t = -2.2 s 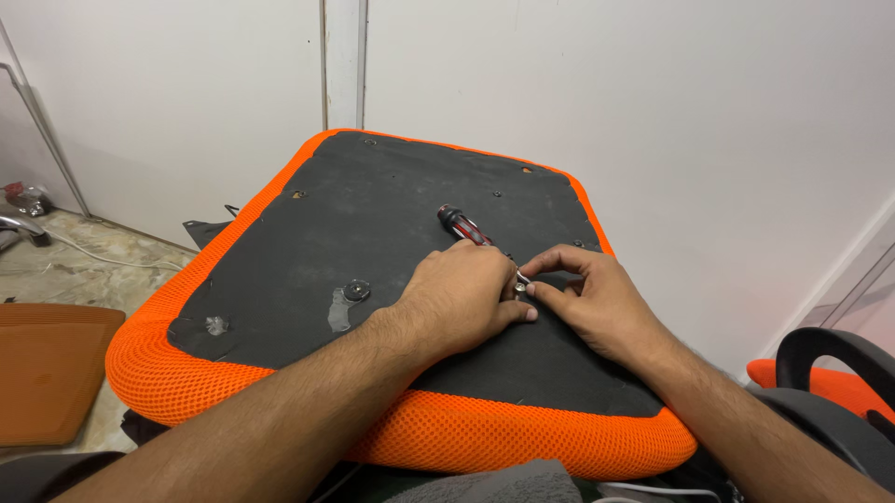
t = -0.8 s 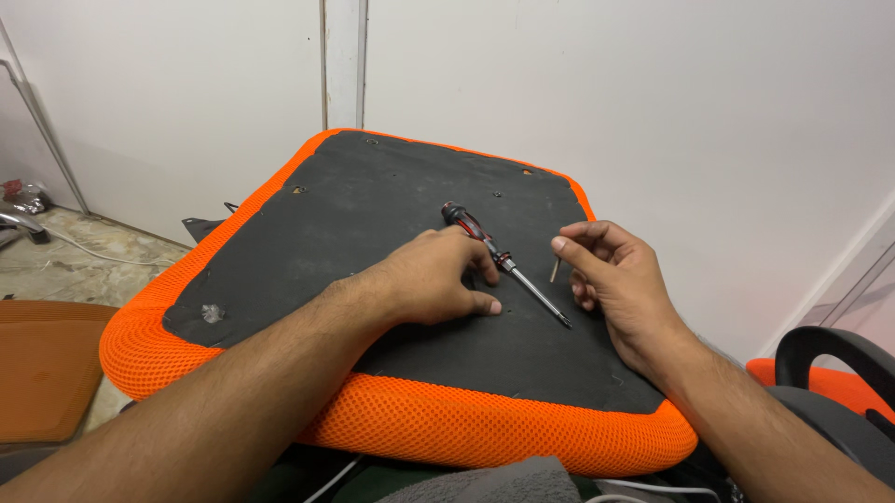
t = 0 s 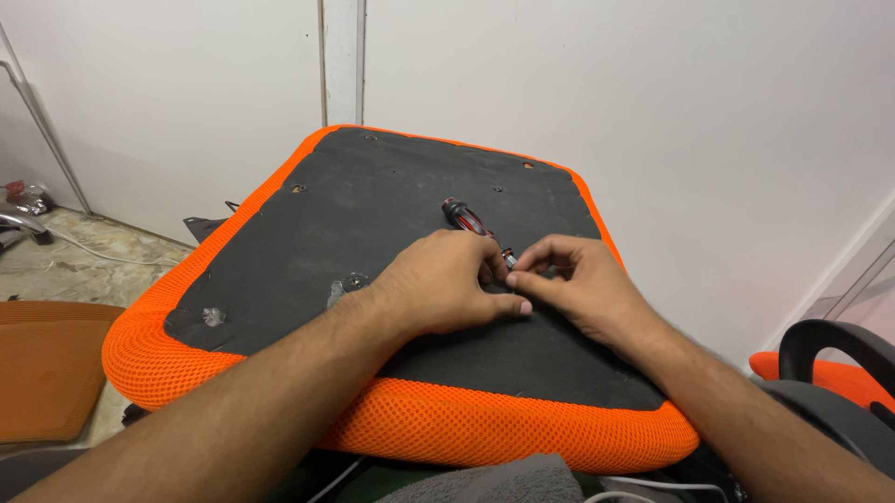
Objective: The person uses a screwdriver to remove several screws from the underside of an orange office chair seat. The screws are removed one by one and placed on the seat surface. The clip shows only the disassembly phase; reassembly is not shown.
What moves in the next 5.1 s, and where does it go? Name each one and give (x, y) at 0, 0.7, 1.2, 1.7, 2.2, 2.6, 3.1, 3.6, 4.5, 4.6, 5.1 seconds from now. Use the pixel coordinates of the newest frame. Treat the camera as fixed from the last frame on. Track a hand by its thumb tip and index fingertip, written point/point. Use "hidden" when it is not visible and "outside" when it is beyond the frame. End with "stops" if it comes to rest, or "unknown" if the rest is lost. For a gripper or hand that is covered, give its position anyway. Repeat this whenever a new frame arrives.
red and black screwdriver: (480, 233) (487, 238) (531, 239) (595, 211) (593, 217) (593, 215) (658, 136) (667, 135) stops
long metal screw: (522, 266) (494, 270) (518, 255) (538, 243) (552, 255) (575, 268) (575, 268) (575, 268) hidden hidden hidden
left hand: (522, 316)/(493, 285) (473, 275)/(481, 268) (496, 255)/(496, 247) (529, 242)/(525, 235) (557, 240)/(538, 229) (576, 251)/(568, 239) (580, 253)/(573, 237) (578, 255)/(570, 239) (575, 252)/(578, 240) (575, 253)/(576, 238) (572, 270)/(580, 280)
right hand: (511, 278)/(513, 276) (519, 281)/(516, 255) (551, 256)/(548, 200) (595, 238)/(625, 243) (589, 247)/(621, 248) (597, 239)/(619, 244) (655, 159)/(643, 159) (645, 164)/(640, 151) (642, 170)/(642, 153) (642, 170)/(643, 155) (627, 169)/(639, 158)

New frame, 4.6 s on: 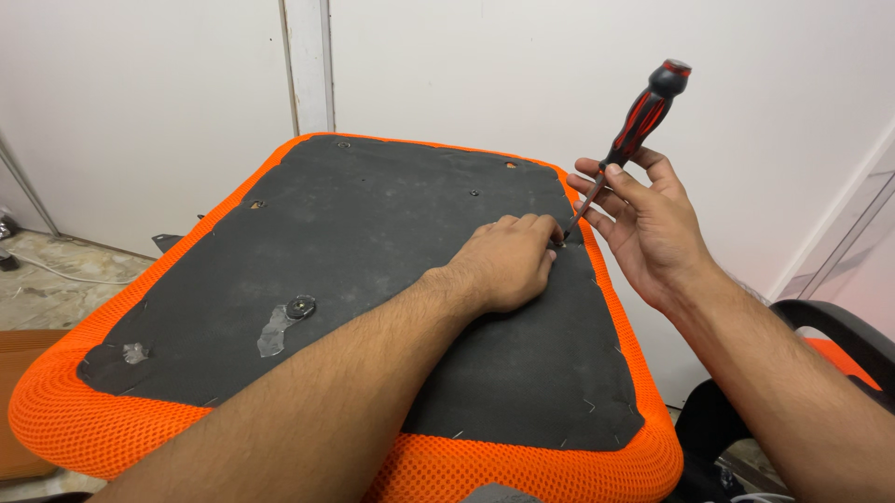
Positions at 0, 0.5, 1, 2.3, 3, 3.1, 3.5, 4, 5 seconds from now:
red and black screwdriver: (626, 141) (627, 140) (659, 167) (617, 141) (610, 140) (609, 137) (614, 137) (617, 137) (627, 147)
left hand: (551, 256)/(553, 239) (548, 275)/(557, 284) (565, 280)/(531, 285) (556, 270)/(558, 260) (557, 270)/(560, 261) (556, 270)/(561, 261) (556, 269)/(558, 263) (552, 268)/(553, 247) (549, 269)/(557, 219)
right hand: (614, 166)/(616, 150) (599, 166)/(613, 153) (608, 161)/(603, 168) (593, 157)/(615, 132) (594, 141)/(622, 114) (607, 140)/(645, 105) (594, 140)/(633, 102) (596, 147)/(635, 103) (610, 134)/(656, 101)

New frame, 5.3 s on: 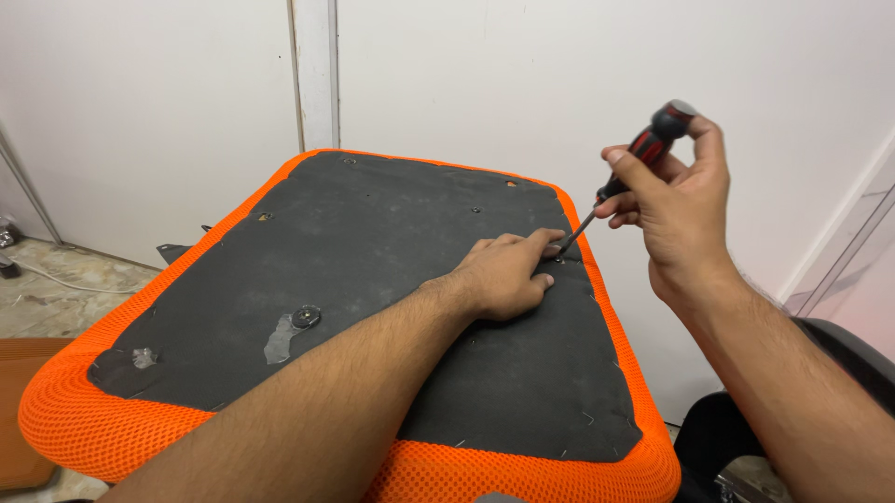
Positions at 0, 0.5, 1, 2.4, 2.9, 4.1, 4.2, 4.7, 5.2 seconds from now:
red and black screwdriver: (633, 168) (595, 221) (535, 265) (524, 271) stops
left hand: (548, 280)/(558, 233) (545, 277)/(553, 240) (504, 265)/(527, 217) (553, 248)/(531, 233) (552, 250)/(531, 233) (543, 335)/(532, 258) (540, 319)/(534, 255) (515, 292)/(508, 268) (493, 266)/(477, 253)
right hand: (618, 154)/(663, 119) (583, 227)/(594, 190) (514, 307)/(529, 230) (551, 250)/(556, 227) (555, 248)/(558, 233) (553, 255)/(562, 241) (553, 253)/(558, 238) (553, 252)/(552, 235) (558, 255)/(562, 237)

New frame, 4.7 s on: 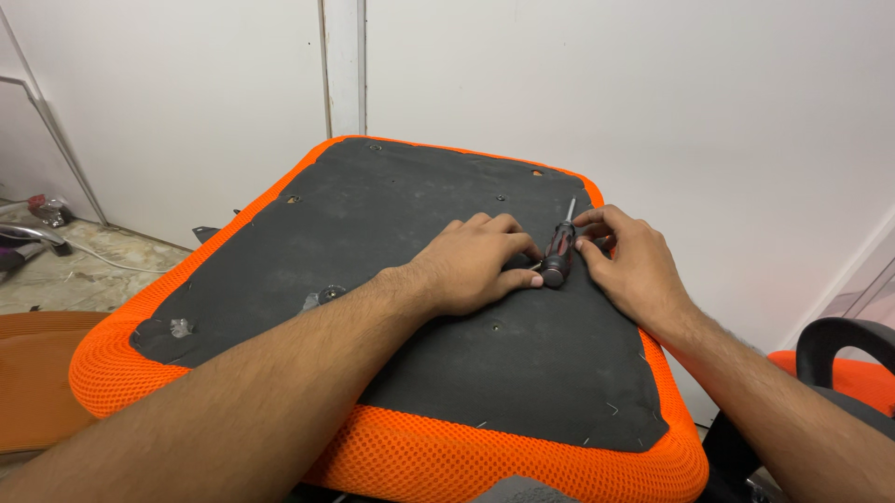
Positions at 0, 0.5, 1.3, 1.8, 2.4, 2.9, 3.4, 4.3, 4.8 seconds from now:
long metal screw: (536, 265) hidden hidden hidden hidden hidden hidden (516, 256) hidden
left hand: (539, 280)/(532, 256) (517, 254)/(500, 241) (531, 259)/(519, 250) (529, 256)/(501, 248) (521, 259)/(491, 247) (516, 258)/(490, 247) (517, 259)/(498, 250) (513, 260)/(495, 254) (512, 235)/(514, 230)

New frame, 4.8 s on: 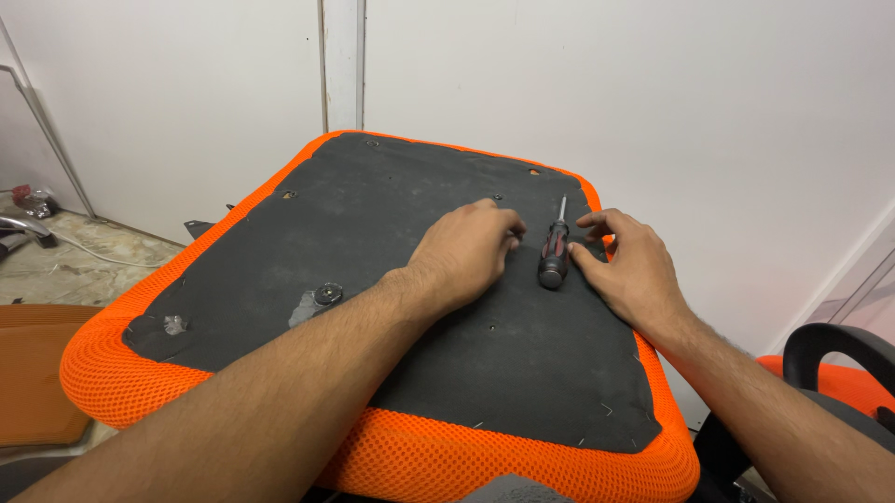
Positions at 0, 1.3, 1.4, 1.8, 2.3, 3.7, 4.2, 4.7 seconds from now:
red and black screwdriver: (555, 246) (556, 228) (544, 230) (514, 221) (509, 207) (484, 222) stops
left hand: (513, 237)/(515, 233) (547, 272)/(531, 239) (539, 273)/(515, 233) (509, 238)/(476, 225) (500, 217)/(484, 197) (588, 279)/(579, 237) (584, 277)/(571, 248) (576, 273)/(585, 229)
right hand: (577, 249)/(584, 228) (573, 249)/(581, 231) (572, 251)/(582, 232) (574, 253)/(585, 231) (580, 249)/(588, 229) (593, 253)/(596, 214) (607, 257)/(600, 218) (611, 256)/(598, 222)

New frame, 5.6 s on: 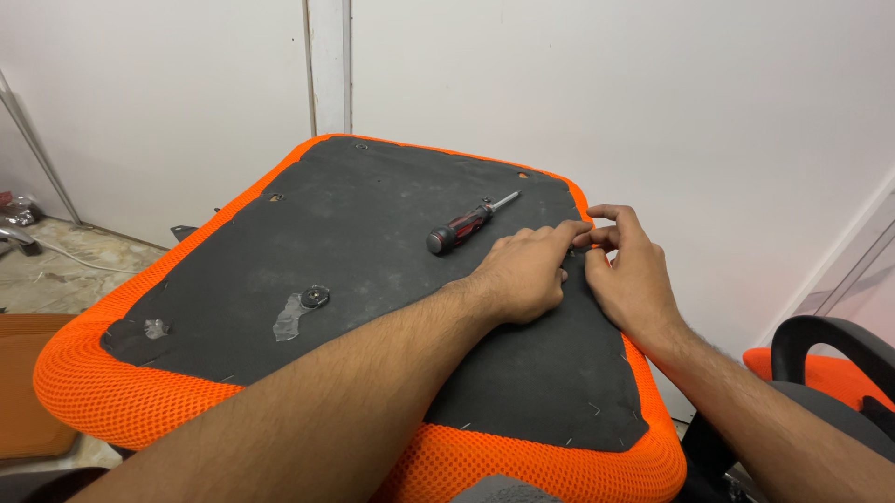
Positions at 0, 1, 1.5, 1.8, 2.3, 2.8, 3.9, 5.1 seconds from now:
left hand: (558, 277)/(581, 230) (558, 277)/(577, 231) (544, 281)/(572, 238) stops

